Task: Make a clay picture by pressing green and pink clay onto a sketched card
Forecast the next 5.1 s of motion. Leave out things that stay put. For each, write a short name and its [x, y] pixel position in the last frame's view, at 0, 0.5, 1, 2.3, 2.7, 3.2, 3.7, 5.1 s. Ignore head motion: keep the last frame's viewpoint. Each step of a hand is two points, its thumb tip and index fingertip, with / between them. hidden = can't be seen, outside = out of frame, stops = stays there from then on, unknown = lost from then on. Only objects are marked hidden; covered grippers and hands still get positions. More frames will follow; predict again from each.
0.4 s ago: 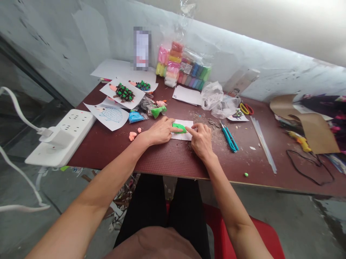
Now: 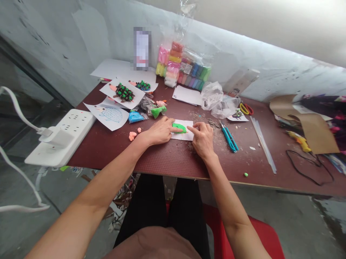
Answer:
left hand: [171, 131]/[183, 130] [170, 131]/[183, 129] [169, 131]/[180, 125] [169, 131]/[180, 124] [169, 131]/[178, 124] [168, 131]/[180, 129] [169, 131]/[181, 129] [170, 125]/[177, 118]
right hand: [194, 131]/[185, 127] [194, 132]/[185, 130] [189, 135]/[178, 133] [180, 135]/[171, 132] [184, 134]/[174, 131] [187, 136]/[177, 132] [189, 135]/[180, 132] [177, 126]/[181, 125]

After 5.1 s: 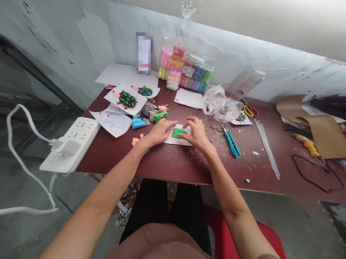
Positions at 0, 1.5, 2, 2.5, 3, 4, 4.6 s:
left hand: [172, 129]/[178, 123] [169, 138]/[179, 124] [168, 138]/[178, 125] [169, 138]/[179, 125] [169, 137]/[179, 126] [176, 135]/[179, 122] [176, 135]/[179, 123]
right hand: [178, 131]/[182, 129] [177, 130]/[187, 125] [174, 131]/[185, 125] [175, 129]/[184, 124] [179, 138]/[173, 138] [184, 134]/[175, 132] [183, 134]/[175, 130]

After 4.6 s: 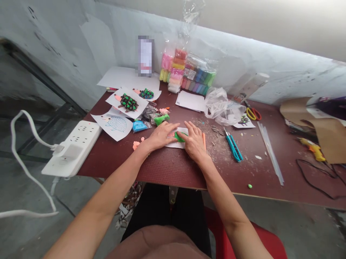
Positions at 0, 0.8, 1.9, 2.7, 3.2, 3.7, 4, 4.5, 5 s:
left hand: [177, 138]/[181, 126] [177, 138]/[180, 126] [177, 139]/[180, 127] [177, 139]/[181, 134] [177, 139]/[181, 134] [171, 132]/[180, 127] stops
right hand: [184, 137]/[176, 133] [186, 138]/[179, 134] [186, 137]/[180, 132] [186, 138]/[180, 134] [186, 138]/[180, 134] [186, 140]/[178, 137] [183, 140]/[174, 136] [185, 141]/[176, 140] [190, 139]/[183, 135]

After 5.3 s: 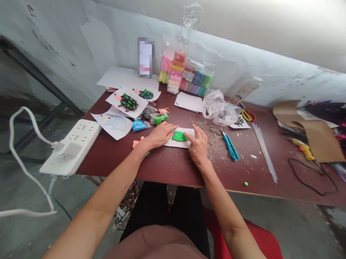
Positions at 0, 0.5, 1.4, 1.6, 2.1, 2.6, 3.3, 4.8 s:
left hand: [172, 132]/[178, 127] [172, 133]/[178, 127] [172, 132]/[179, 127] [173, 132]/[179, 127] [170, 135]/[179, 128] [174, 140]/[179, 128] stops
right hand: [190, 138]/[182, 134] [181, 139]/[178, 134] [185, 137]/[182, 134] [185, 137]/[182, 135] [180, 139]/[183, 139] [178, 136]/[183, 136] [179, 135]/[188, 132] [186, 133]/[196, 130]

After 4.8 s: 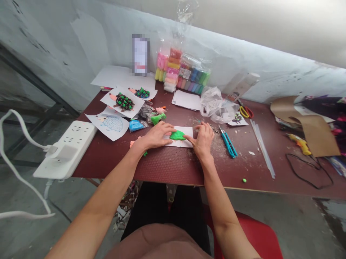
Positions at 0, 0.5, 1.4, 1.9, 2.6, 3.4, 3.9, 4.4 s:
right hand: [184, 131]/[194, 128] [180, 132]/[191, 128] [176, 133]/[187, 125] [176, 132]/[187, 126] [176, 132]/[186, 126] [178, 138]/[171, 135] [178, 138]/[169, 134] [177, 139]/[167, 135]

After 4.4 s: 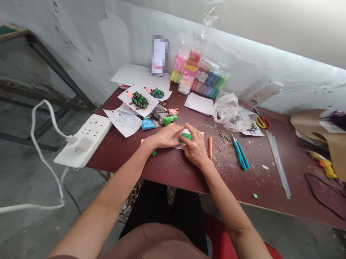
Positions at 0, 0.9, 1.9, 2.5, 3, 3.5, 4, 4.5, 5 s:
right hand: [186, 143]/[176, 138] [185, 143]/[176, 138] [186, 142]/[176, 137] [182, 141]/[182, 140] [181, 138]/[180, 138] [181, 139]/[179, 139] [180, 141]/[178, 141] [181, 141]/[179, 140] [184, 145]/[177, 138]

